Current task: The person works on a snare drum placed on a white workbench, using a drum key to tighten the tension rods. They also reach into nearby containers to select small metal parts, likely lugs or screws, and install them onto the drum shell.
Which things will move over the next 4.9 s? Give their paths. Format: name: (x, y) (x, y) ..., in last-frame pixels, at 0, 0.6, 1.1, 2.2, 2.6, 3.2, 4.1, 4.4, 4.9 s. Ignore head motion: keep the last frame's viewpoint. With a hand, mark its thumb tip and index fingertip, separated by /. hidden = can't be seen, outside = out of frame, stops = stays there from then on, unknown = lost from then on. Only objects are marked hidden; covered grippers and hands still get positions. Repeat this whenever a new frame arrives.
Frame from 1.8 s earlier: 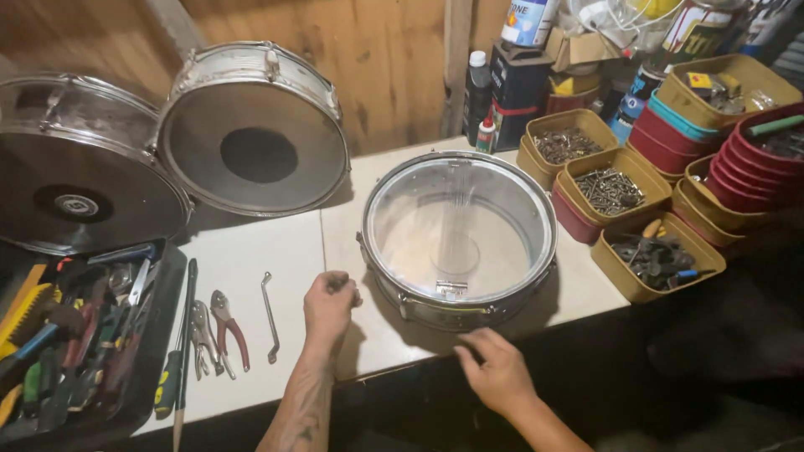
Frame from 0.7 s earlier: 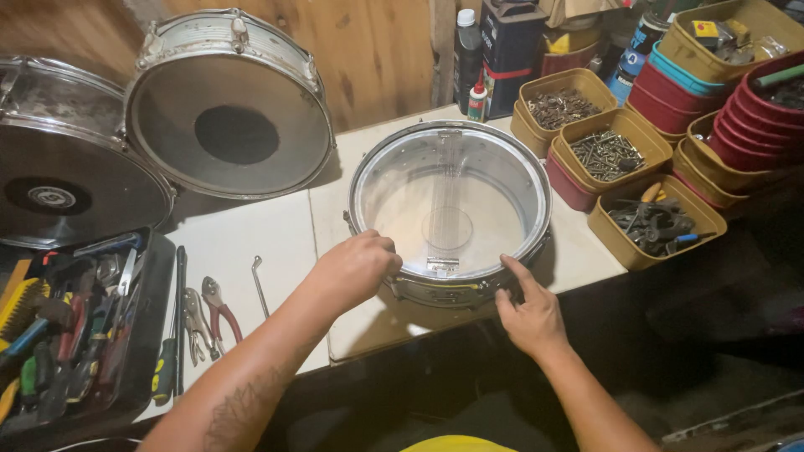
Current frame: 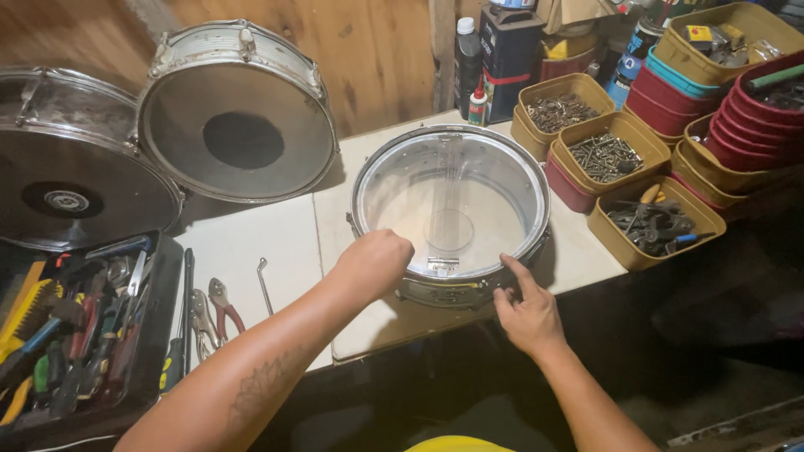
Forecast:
small metal drum key: (398, 269) (394, 271) (394, 269) (395, 271) (394, 268) (396, 270) (393, 265) (394, 265) (445, 272)
left hand: (396, 271)/(390, 270) (406, 255)/(396, 271) (404, 256)/(382, 273) (415, 247)/(387, 276) (415, 244)/(383, 275) (418, 240)/(388, 274) (418, 235)/(387, 274) (420, 235)/(384, 272) (402, 247)/(393, 227)
right hand: (503, 294)/(505, 258) (501, 293)/(504, 257) (502, 293)/(505, 257) (500, 292)/(504, 254) (500, 291)/(504, 255) (501, 292)/(503, 253) (501, 292)/(504, 254) (502, 291)/(505, 254) (442, 276)/(440, 266)

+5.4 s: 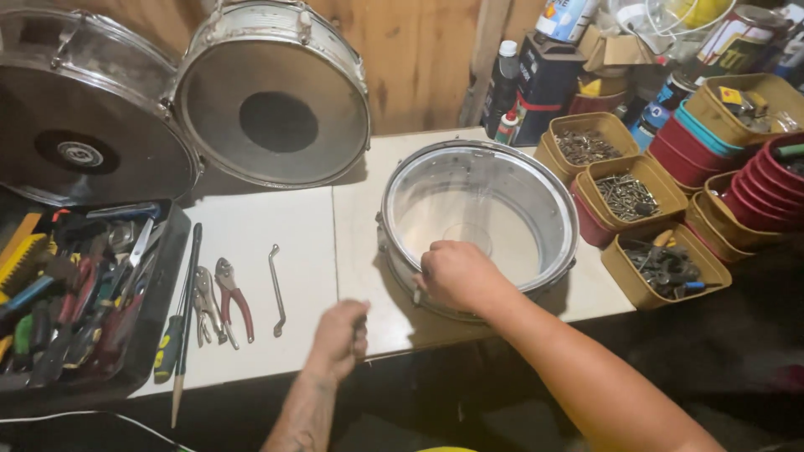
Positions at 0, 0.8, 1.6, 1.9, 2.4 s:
left hand: (367, 304)/(367, 308) (384, 319)/(379, 330) stops

